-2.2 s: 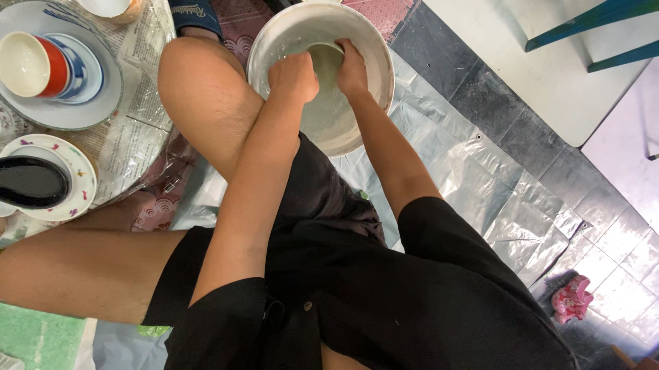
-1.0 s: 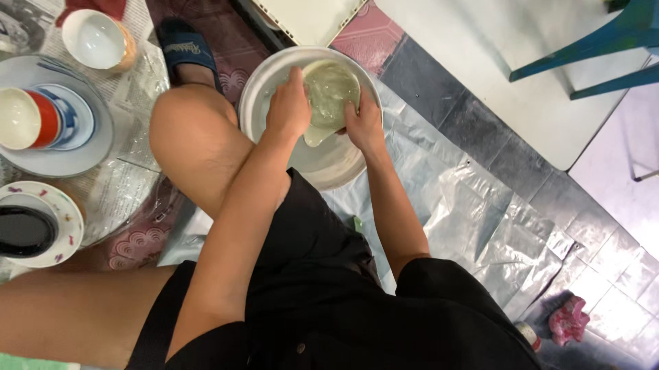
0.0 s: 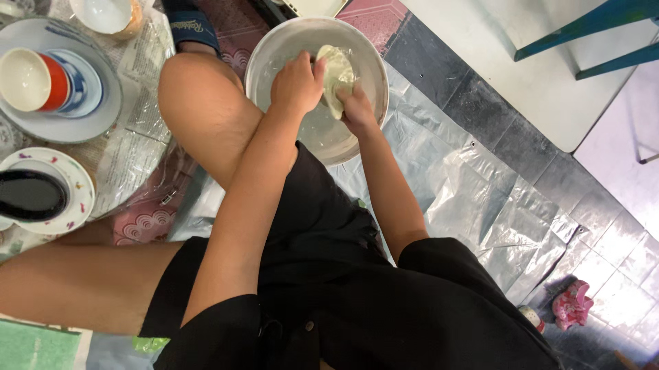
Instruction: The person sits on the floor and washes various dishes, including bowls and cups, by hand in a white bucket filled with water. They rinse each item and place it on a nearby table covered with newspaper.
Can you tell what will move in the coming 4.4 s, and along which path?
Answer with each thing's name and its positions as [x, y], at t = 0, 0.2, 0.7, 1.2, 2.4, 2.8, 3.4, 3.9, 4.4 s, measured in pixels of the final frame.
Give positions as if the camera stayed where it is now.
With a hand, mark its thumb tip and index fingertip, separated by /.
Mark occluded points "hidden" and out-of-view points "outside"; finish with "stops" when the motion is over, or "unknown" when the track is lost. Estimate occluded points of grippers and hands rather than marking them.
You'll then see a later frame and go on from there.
pale green spouted bowl: [336, 78] [334, 74] [314, 81] [321, 98] [330, 74] [347, 62] [318, 84] [320, 82] [326, 78]
left hand: [321, 62]/[309, 65] [311, 46]/[303, 52] [307, 40]/[290, 30] [303, 50]/[294, 40] [310, 86]/[301, 63] [306, 92]/[301, 72] [305, 94]/[305, 87] [305, 87]/[287, 48] [297, 77]/[293, 62]
right hand: [338, 89]/[338, 80] [332, 86]/[324, 87] [327, 76]/[327, 64] [331, 91]/[334, 72] [347, 84]/[349, 60] [365, 72]/[365, 47] [339, 75]/[333, 62] [335, 82]/[330, 75] [342, 69]/[343, 61]

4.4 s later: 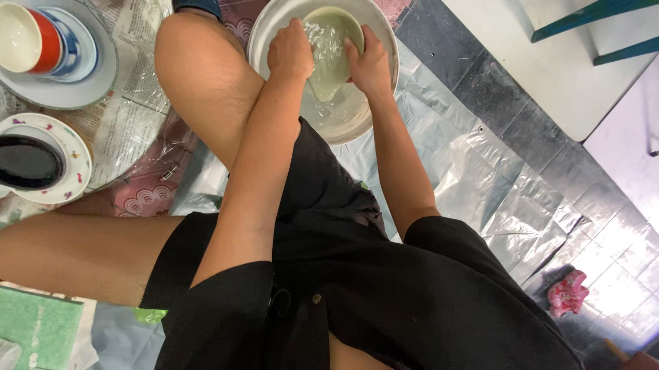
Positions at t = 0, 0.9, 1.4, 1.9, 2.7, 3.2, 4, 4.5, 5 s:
pale green spouted bowl: [331, 49] [335, 45] [339, 27] [320, 47] [325, 61] [327, 59] [353, 43] [362, 40] [335, 34]
left hand: [300, 48]/[296, 31] [310, 52]/[305, 36] [310, 42]/[307, 13] [306, 57]/[300, 33] [308, 62]/[293, 32] [302, 48]/[301, 33] [307, 3]/[303, 13] [320, 5]/[308, 6] [313, 24]/outside
right hand: [348, 40]/[350, 31] [357, 44]/[354, 25] [371, 40]/[369, 3] [342, 41]/[328, 18] [337, 61]/[335, 53] [340, 57]/[341, 42] [343, 53]/[326, 58] [343, 45]/[331, 41] [350, 33]/[345, 20]

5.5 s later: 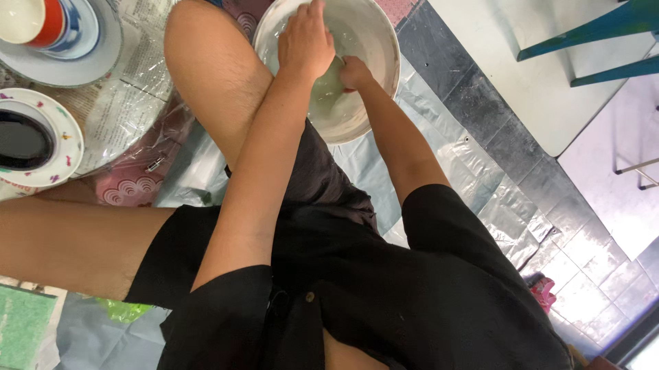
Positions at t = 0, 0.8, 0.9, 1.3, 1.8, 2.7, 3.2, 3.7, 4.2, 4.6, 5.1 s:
pale green spouted bowl: [327, 78] [342, 45] [344, 42] [355, 41] [363, 28] [373, 38] [376, 31] outside outside outside outside
left hand: [322, 31]/[317, 5] [317, 38]/[312, 27] [315, 45]/[311, 22] [320, 49]/[320, 20] [313, 52]/[315, 17] [320, 72]/[318, 13] [343, 77]/[330, 54] [323, 38]/[330, 61] outside/[6, 179] outside outside
right hand: [342, 69]/[336, 63] [362, 42]/[360, 41] [363, 44]/[358, 42] [380, 41]/[379, 16] [396, 39]/[396, 7] [399, 43]/[398, 15] [397, 36]/[399, 18] [403, 50]/[411, 25] [361, 54]/[384, 12] [129, 201]/[98, 160] [114, 315]/[71, 308]

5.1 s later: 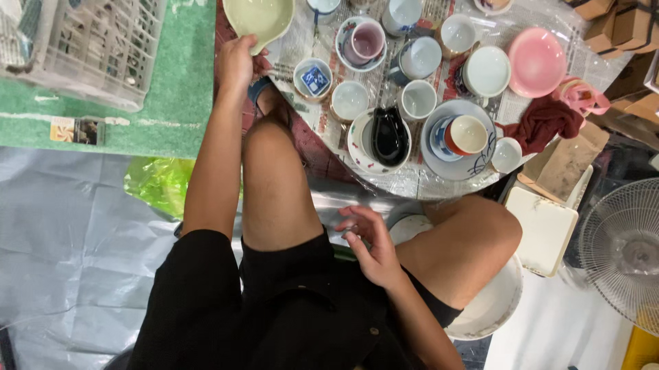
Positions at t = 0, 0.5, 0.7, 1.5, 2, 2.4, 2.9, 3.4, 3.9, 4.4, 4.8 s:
pale green spouted bowl: [258, 13] [266, 23] [269, 28] [272, 29] hidden hidden hidden hidden hidden hidden hidden
small blue-and-white square dish: [314, 79] [314, 79] [314, 79] [322, 83] [322, 63] [425, 131] [549, 300] [487, 279] [449, 254] [484, 264] [488, 279]
left hand: [250, 36]/[264, 48] [258, 41]/[269, 55] [256, 34]/[272, 57] [308, 85]/[315, 82] [316, 71]/[317, 67] [403, 142]/[413, 139] [537, 312]/[544, 308] [568, 291]/[593, 287] [536, 281]/[553, 282] [484, 261]/[502, 258] [482, 287]/[503, 281]
right hand: [348, 237]/[352, 209] [355, 230]/[360, 204] [354, 230]/[358, 203] [353, 230]/[358, 204] [357, 228]/[360, 203] [406, 238]/[405, 208] [564, 321]/[557, 281] [497, 282]/[503, 279] [453, 255]/[456, 255] [485, 267]/[486, 264] [491, 280]/[491, 275]

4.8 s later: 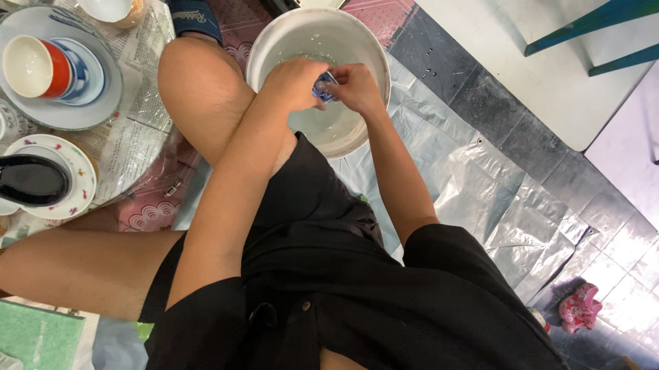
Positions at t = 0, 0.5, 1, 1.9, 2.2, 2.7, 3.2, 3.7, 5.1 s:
small blue-and-white square dish: [324, 86] [325, 82] [326, 77] [319, 68] [313, 83] [316, 79] [328, 68] [320, 67] [329, 81]
left hand: [320, 109]/[322, 78] [319, 79]/[317, 81] [310, 84]/[320, 60] [304, 92]/[308, 78] [301, 89]/[301, 80] [304, 76]/[298, 70] [308, 85]/[309, 51] [307, 86]/[308, 67] [309, 94]/[313, 75]
right hand: [325, 84]/[324, 78] [328, 80]/[325, 76] [333, 78]/[328, 62] [326, 70]/[323, 60] [312, 88]/[313, 83] [318, 78]/[318, 72] [340, 76]/[334, 56] [328, 72]/[324, 57] [342, 86]/[333, 65]

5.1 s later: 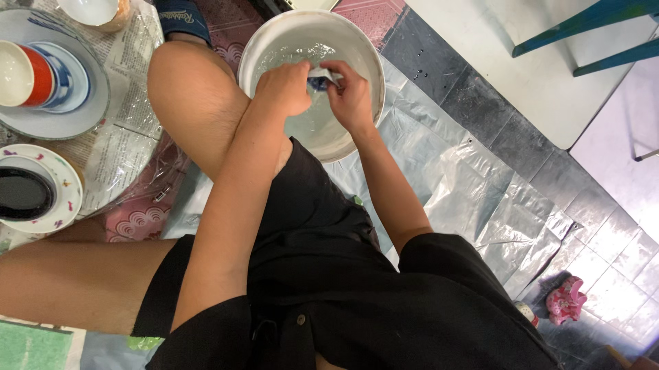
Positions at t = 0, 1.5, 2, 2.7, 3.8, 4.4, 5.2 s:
small blue-and-white square dish: [320, 79] [309, 84] [323, 85] [330, 67] [319, 76] [316, 80] [334, 68]
left hand: [300, 93]/[304, 73] [294, 83]/[286, 66] [312, 82]/[307, 74] [298, 93]/[302, 84] [305, 83]/[299, 68] [300, 79]/[301, 71] [301, 95]/[304, 77]
right hand: [333, 84]/[324, 63] [317, 82]/[312, 75] [322, 84]/[317, 77] [342, 71]/[329, 55] [319, 74]/[319, 66] [320, 77]/[323, 68] [347, 67]/[337, 59]

